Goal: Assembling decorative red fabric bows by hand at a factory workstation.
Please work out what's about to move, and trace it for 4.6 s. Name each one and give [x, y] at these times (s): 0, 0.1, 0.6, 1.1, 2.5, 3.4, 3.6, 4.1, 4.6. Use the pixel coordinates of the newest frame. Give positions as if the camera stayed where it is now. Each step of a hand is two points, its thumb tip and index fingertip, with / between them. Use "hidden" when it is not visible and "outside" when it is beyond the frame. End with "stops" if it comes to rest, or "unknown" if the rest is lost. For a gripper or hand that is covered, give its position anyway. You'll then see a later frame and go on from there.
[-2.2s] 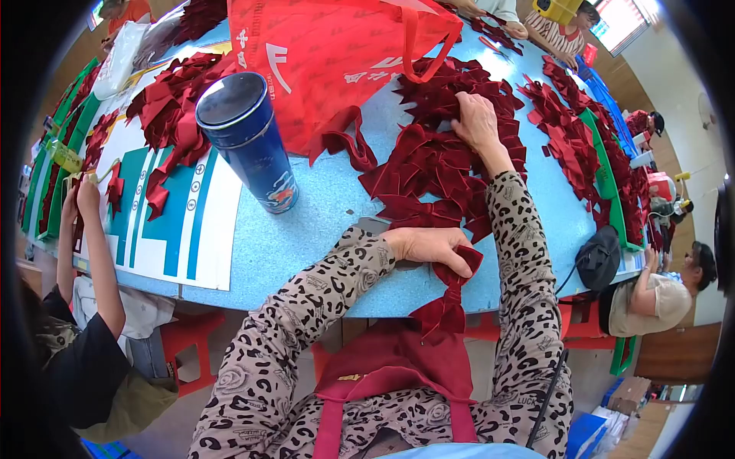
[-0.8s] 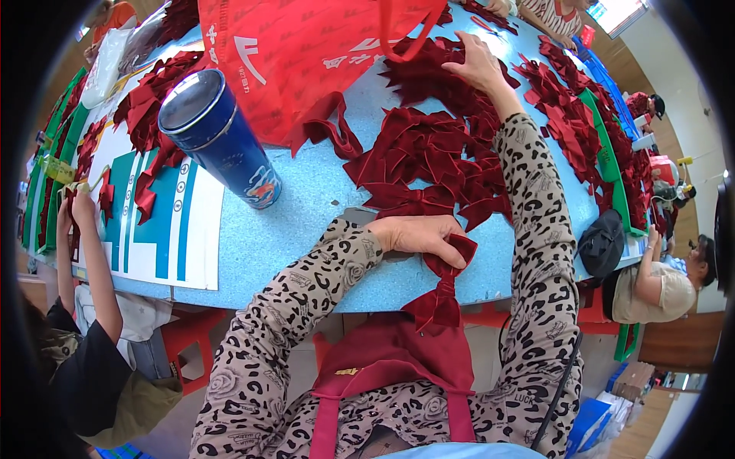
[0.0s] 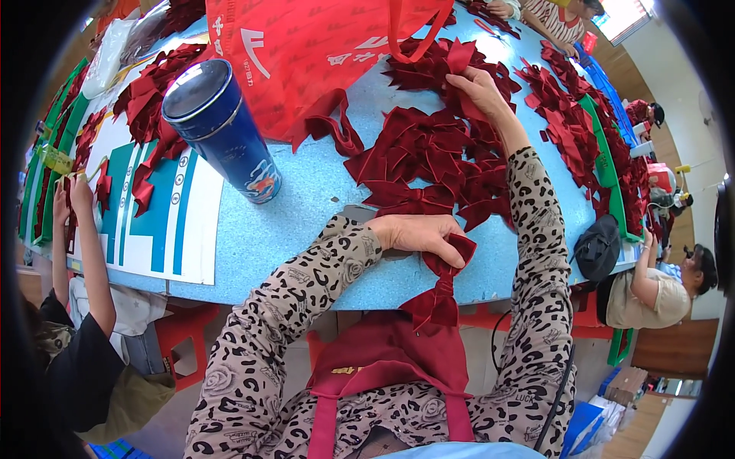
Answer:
dark red velvet bow: [444, 279] [442, 280] [442, 287] [544, 220] [497, 224] [480, 228] [481, 229] [480, 234] [483, 223]
dark red velvet bow: [462, 78] [464, 79] [479, 97] hidden hidden hidden hidden hidden hidden
left hand: [460, 270]/[455, 270] [457, 271]/[452, 271] [458, 277]/[453, 278] [544, 189]/[541, 191] [478, 225]/[482, 217] [467, 220]/[468, 215] [465, 217]/[470, 216] [477, 234]/[474, 224] [473, 223]/[470, 214]
right hand: [447, 79]/[445, 80] [449, 75]/[443, 81] [474, 97]/[475, 85] [580, 177]/[584, 171] [525, 217]/[519, 206] [517, 222]/[502, 223] [507, 223]/[500, 238] [515, 224]/[493, 230] [531, 224]/[507, 220]

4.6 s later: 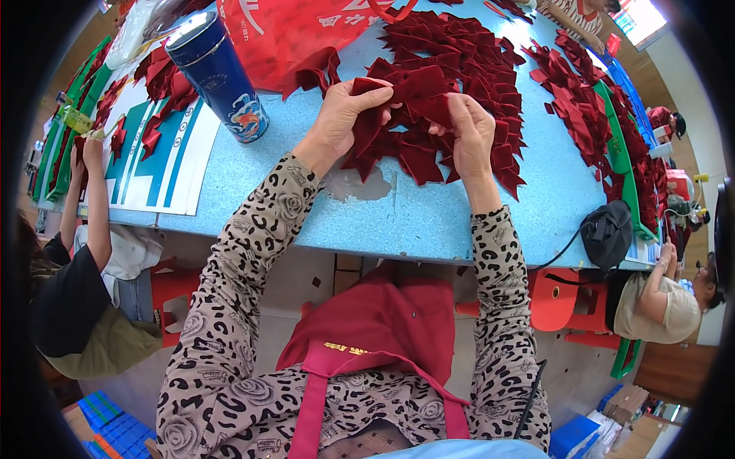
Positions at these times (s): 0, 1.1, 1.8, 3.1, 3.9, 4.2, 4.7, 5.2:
dark red velvet bow: [404, 94] [399, 95] [417, 109] [411, 112] [399, 114] [397, 120] [398, 129] [406, 123]
left hand: [389, 90]/[390, 88] [381, 87]/[385, 86] [405, 107]/[396, 99] [401, 111]/[381, 105] [383, 94]/[391, 99] [392, 106]/[396, 105] [392, 127]/[392, 126] [400, 119]/[400, 119]
right hand: [465, 95]/[439, 98] [446, 99]/[431, 103] [428, 114]/[444, 110] [421, 122]/[436, 115] [420, 116]/[420, 120] [401, 129]/[407, 117] [401, 140]/[404, 128] [406, 127]/[409, 118]

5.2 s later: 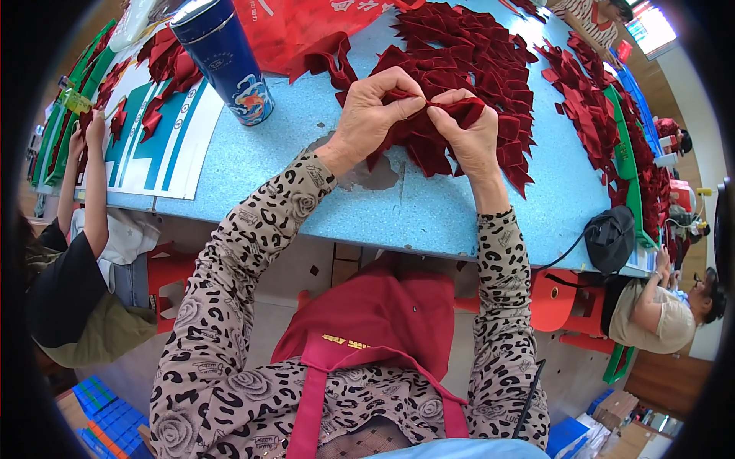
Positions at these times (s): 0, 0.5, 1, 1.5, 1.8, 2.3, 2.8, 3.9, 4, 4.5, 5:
dark red velvet bow: [427, 108] [428, 102] [422, 95] [430, 93] [428, 95] [498, 95] [525, 107] [530, 105] [531, 105] [514, 99] [473, 80]
left hand: [422, 103]/[421, 103] [420, 97]/[425, 94] [404, 89]/[411, 85] [399, 72]/[407, 87] [386, 65]/[400, 79] [485, 91]/[481, 85] [511, 106]/[510, 100] [482, 73]/[483, 74] [483, 71]/[485, 74] [463, 63]/[469, 72] [411, 41]/[415, 49]
right hand: [426, 113]/[430, 104] [429, 107]/[436, 97] [430, 102]/[433, 91] [446, 94]/[445, 91] [450, 94]/[444, 92] [507, 103]/[510, 99] [537, 115]/[536, 111] [555, 110]/[547, 108] [557, 109]/[548, 108] [550, 97]/[540, 101] [514, 80]/[494, 84]

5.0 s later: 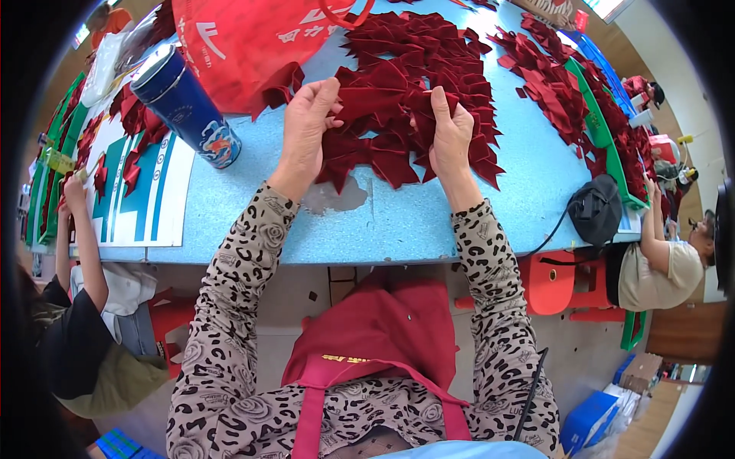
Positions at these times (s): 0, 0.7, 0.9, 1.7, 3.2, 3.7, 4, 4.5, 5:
dark red velvet bow: [396, 101] [360, 101] [351, 95] [294, 73] [363, 102] [374, 112] [401, 93] [504, 151] [505, 192]
left hand: [327, 80]/[337, 85] [322, 97]/[326, 103] [312, 89]/[317, 94] [264, 78]/[272, 83] [331, 89]/[341, 94] [333, 94]/[353, 101] [299, 86]/[317, 86] [325, 94]/[340, 99] [372, 104]/[383, 112]
right hand: [439, 90]/[421, 98] [437, 95]/[403, 101] [460, 93]/[425, 96] [484, 96]/[457, 94] [437, 94]/[409, 92] [403, 107]/[391, 102] [413, 103]/[412, 93] [528, 156]/[520, 149] [480, 290]/[482, 281]

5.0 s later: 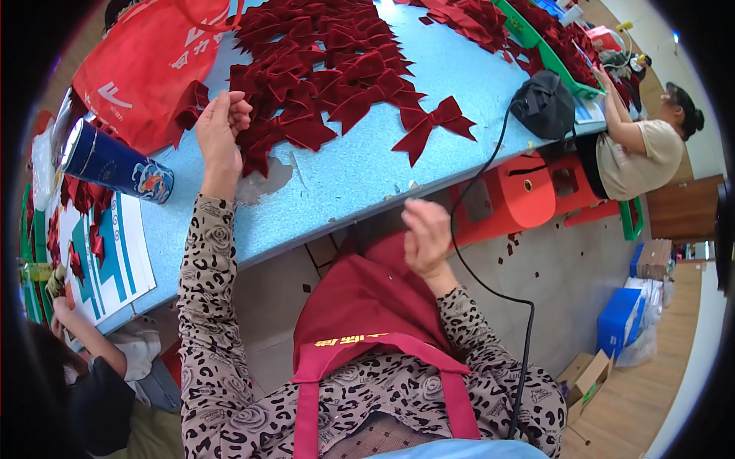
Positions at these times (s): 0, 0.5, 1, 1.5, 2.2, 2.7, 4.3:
left hand: [223, 93]/[240, 94] [284, 81]/[302, 89] [286, 87]/[302, 98] [341, 196]/[336, 187] [321, 196]/[318, 189] [319, 192]/[316, 186] [309, 196]/[307, 190]
right hand: [412, 227]/[409, 216] [406, 234]/[410, 216] [390, 244]/[397, 239] [361, 249]/[374, 246] [362, 271]/[368, 260] [365, 277]/[364, 254] [358, 253]/[366, 225]

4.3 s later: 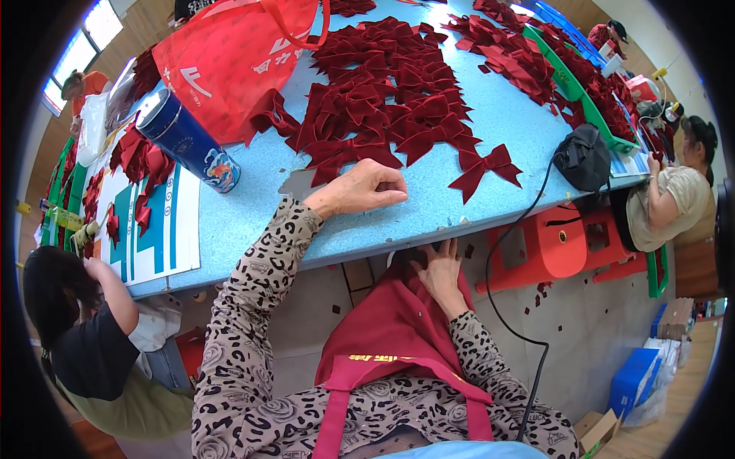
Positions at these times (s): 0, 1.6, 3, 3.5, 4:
right hand: [415, 266]/[426, 242] [423, 256]/[460, 242] stops

